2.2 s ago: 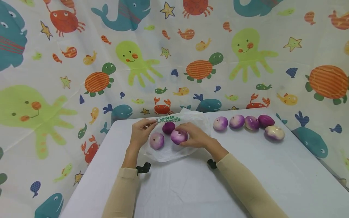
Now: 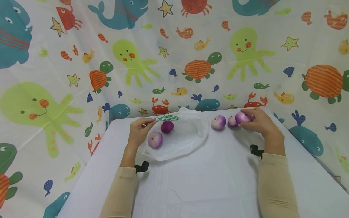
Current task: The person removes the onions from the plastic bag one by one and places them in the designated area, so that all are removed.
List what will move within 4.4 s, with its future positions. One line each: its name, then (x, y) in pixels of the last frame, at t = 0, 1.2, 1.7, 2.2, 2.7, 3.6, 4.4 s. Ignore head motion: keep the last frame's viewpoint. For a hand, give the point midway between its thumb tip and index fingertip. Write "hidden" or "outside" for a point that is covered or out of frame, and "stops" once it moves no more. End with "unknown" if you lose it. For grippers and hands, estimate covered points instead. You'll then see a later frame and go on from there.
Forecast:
purple and white onion: (244, 119) (252, 130) (252, 131) (255, 131) stops
right hand: (237, 118) (249, 130) (249, 131) (250, 129) (232, 118) (192, 119) (171, 133)

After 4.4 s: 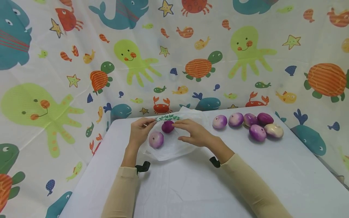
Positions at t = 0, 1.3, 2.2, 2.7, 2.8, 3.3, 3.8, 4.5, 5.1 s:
pale purple onion: (156, 140) (156, 140) (156, 141) (158, 139) (158, 139) (163, 139) (172, 135) (186, 128) (199, 120)
right hand: (172, 133) (154, 139) (152, 143) (154, 140) (155, 140) (158, 140) (166, 137) (179, 131) (193, 121)

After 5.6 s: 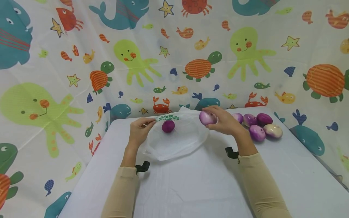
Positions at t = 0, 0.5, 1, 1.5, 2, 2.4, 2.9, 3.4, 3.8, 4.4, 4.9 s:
pale purple onion: (208, 118) (217, 118) (226, 120) (235, 124) (237, 127) (237, 128) (238, 130) stops
right hand: (202, 119) (211, 118) (220, 119) (229, 124) (232, 126) (233, 128) (234, 129) (235, 130) (236, 130) (222, 120) (203, 119)

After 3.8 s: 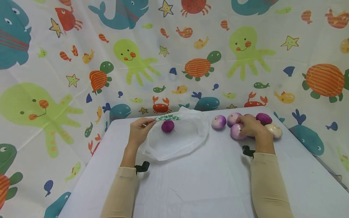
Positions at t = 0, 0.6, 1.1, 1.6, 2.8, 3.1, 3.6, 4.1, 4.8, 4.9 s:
small dark purple onion: (168, 126) (168, 126) (168, 126) (168, 126) (168, 126) (167, 127) (167, 127) (166, 127) (168, 132) (170, 133)
right hand: (235, 129) (221, 119) (203, 118) (190, 127) (166, 131) (165, 131) (162, 131) (161, 131) (163, 135) (164, 136)

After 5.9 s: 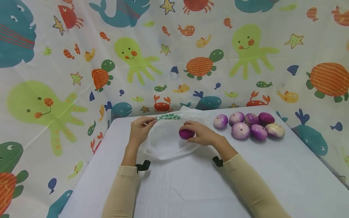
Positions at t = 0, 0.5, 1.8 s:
small dark purple onion: (187, 133) (200, 127) (222, 132)
right hand: (181, 136) (195, 131) (217, 133)

